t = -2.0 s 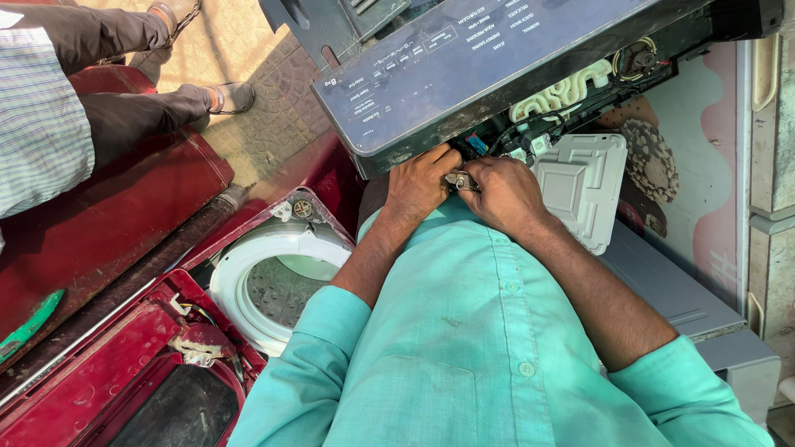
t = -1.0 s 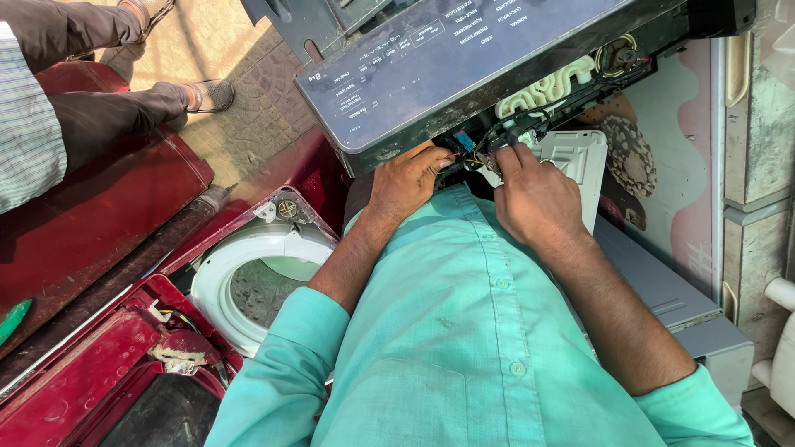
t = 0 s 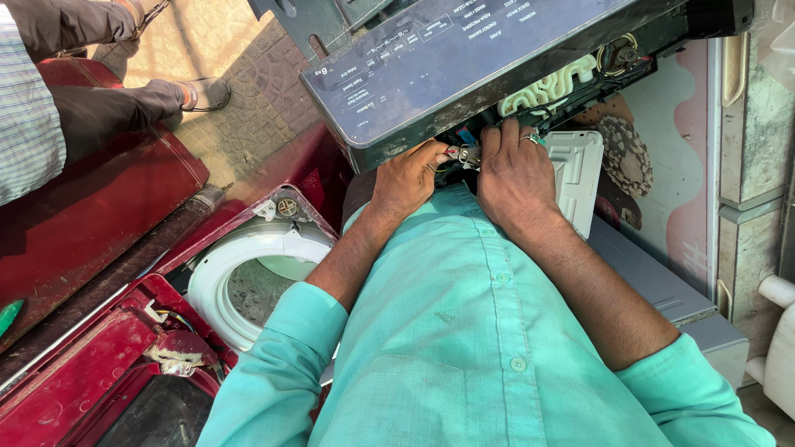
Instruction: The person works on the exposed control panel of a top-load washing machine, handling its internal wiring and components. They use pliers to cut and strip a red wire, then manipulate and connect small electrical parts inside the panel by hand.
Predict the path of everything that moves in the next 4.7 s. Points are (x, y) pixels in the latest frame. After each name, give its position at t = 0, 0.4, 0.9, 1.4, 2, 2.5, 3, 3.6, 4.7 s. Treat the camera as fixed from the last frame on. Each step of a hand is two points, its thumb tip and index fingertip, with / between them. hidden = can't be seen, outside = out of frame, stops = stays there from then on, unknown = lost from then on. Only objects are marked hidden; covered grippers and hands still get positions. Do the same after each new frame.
teal-handled cutting pliers: (471, 156) (465, 159) (470, 177) (538, 189) (470, 156) (467, 158) (466, 157) (471, 166) (477, 156)
right hand: (492, 162)/(498, 136) (478, 174)/(488, 152) (469, 192)/(478, 179) (526, 203)/(539, 175) (481, 179)/(492, 149) (475, 178)/(486, 146) (473, 177)/(482, 146) (476, 180)/(478, 165) (499, 176)/(487, 141)

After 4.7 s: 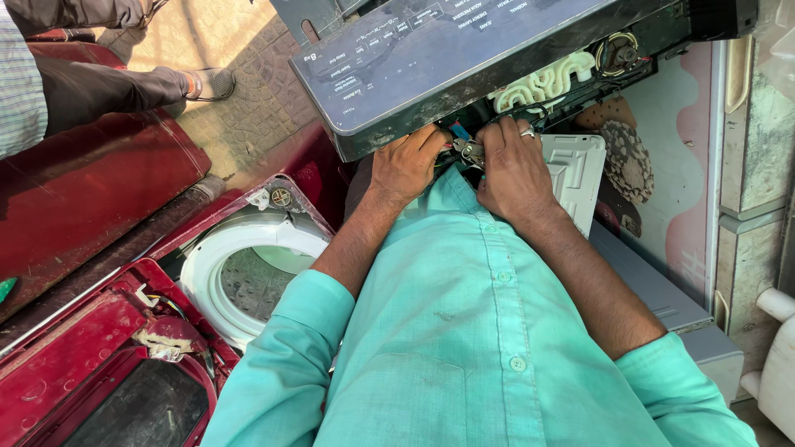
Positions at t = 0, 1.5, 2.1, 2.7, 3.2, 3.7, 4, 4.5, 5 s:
teal-handled cutting pliers: (470, 150) (470, 162) (491, 165) (614, 203) (651, 350) hidden hidden hidden hidden
left hand: (447, 136)/(451, 133) (442, 133)/(452, 126) (433, 134)/(446, 124) (447, 140)/(456, 130) (478, 162)/(476, 154) (429, 155)/(438, 147) (420, 162)/(430, 149) (439, 161)/(443, 150) (434, 155)/(436, 145)
right hand: (491, 171)/(479, 135) (467, 170)/(468, 152) (494, 179)/(499, 149) (589, 212)/(608, 192) (655, 335)/(657, 331) unknown

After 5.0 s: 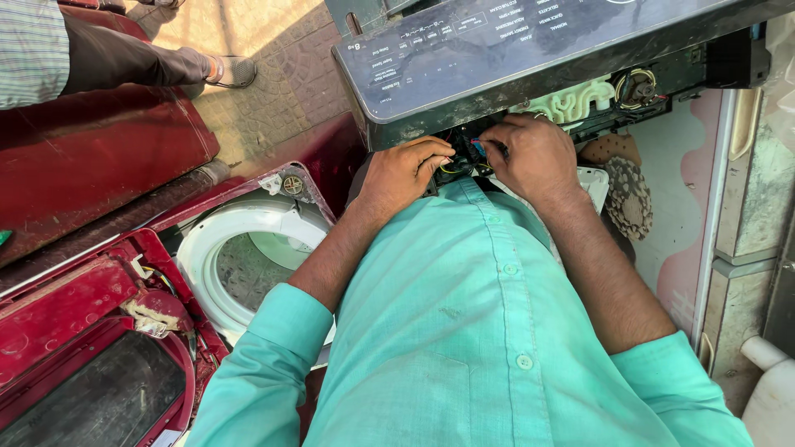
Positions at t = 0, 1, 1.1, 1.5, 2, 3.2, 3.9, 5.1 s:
thin red wire: (455, 151) (464, 135) (465, 134) (468, 127) (489, 120) (495, 122) hidden (491, 125)
left hand: (452, 156)/(455, 148) (464, 123)/(466, 113) (465, 120)/(466, 110) (466, 119)/(470, 105) (452, 125)/(455, 117) (456, 141)/(454, 112) (435, 143)/(434, 133) (466, 130)/(471, 123)
right hand: (481, 144)/(483, 138) (477, 150)/(475, 139) (475, 140)/(478, 124) (464, 121)/(474, 117) (501, 112)/(506, 107) (514, 122)/(510, 100) (468, 107)/(483, 111) (487, 124)/(489, 115)

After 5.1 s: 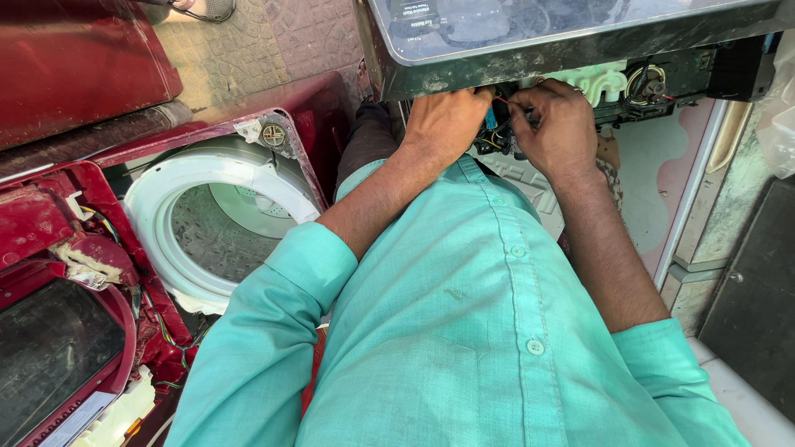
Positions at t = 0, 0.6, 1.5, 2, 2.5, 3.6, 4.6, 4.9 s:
thin red wire: (501, 99) (500, 101) (498, 104) (499, 113) (496, 113) (490, 106) (495, 115) (497, 115)
left hand: (472, 101)/(477, 95) (479, 102)/(477, 104) (488, 100)/(495, 91) (503, 112)/(500, 100) (503, 111)/(502, 96) (501, 104)/(504, 94) (496, 119)/(498, 110) (488, 122)/(490, 114)
right hand: (500, 96)/(504, 87) (497, 94)/(503, 88) (504, 99)/(508, 99) (502, 113)/(507, 113) (500, 104)/(496, 106) (494, 96)/(493, 100) (493, 92)/(497, 113) (515, 93)/(509, 91)

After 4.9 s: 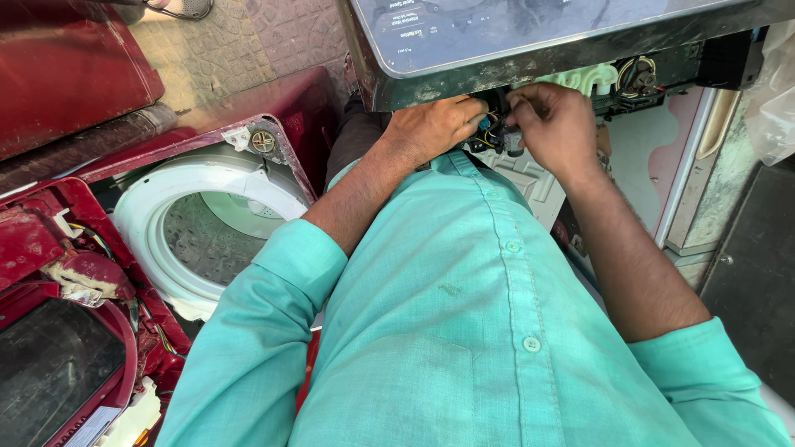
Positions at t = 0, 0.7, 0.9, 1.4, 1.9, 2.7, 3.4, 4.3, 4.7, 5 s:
left hand: (480, 120)/(482, 112) (482, 122)/(482, 110) (484, 121)/(485, 108) (497, 113)/(496, 98) (498, 112)/(498, 96) (497, 109)/(497, 94) (497, 111)/(497, 95) (499, 112)/(499, 90) (499, 110)/(503, 90) (497, 112)/(507, 90)
right hand: (507, 93)/(501, 91) (479, 109)/(489, 101) (482, 105)/(483, 112) (485, 113)/(500, 108) (498, 122)/(502, 95) (483, 106)/(496, 97) (490, 97)/(487, 106) (503, 102)/(508, 82) (493, 100)/(497, 89) (497, 106)/(504, 90)

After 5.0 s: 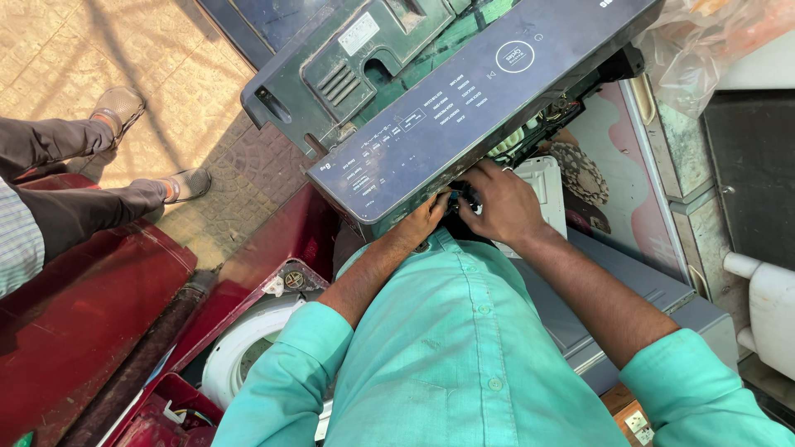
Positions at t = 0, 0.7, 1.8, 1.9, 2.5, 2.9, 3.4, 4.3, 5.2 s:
thin red wire: (452, 190) (452, 187) hidden hidden (438, 187) (442, 188) (443, 176) stops
roll of black electrical tape: hidden hidden hidden (708, 382) (708, 382) (676, 337) (623, 262) (470, 256) (497, 229)
left hand: (457, 188)/(456, 172) (453, 187)/(447, 177) (451, 187)/(446, 179) (450, 187)/(444, 172) (440, 177)/(431, 167) (430, 185)/(426, 169) (421, 226)/(418, 214) (456, 250)/(452, 248) (485, 244)/(469, 217)
right hand: (454, 190)/(453, 176) (447, 176)/(455, 176) (447, 196)/(446, 185) (442, 195)/(445, 193) (633, 254)/(636, 249) (683, 375)/(694, 383) (618, 261)/(618, 262) (480, 265)/(481, 256) (502, 237)/(502, 227)

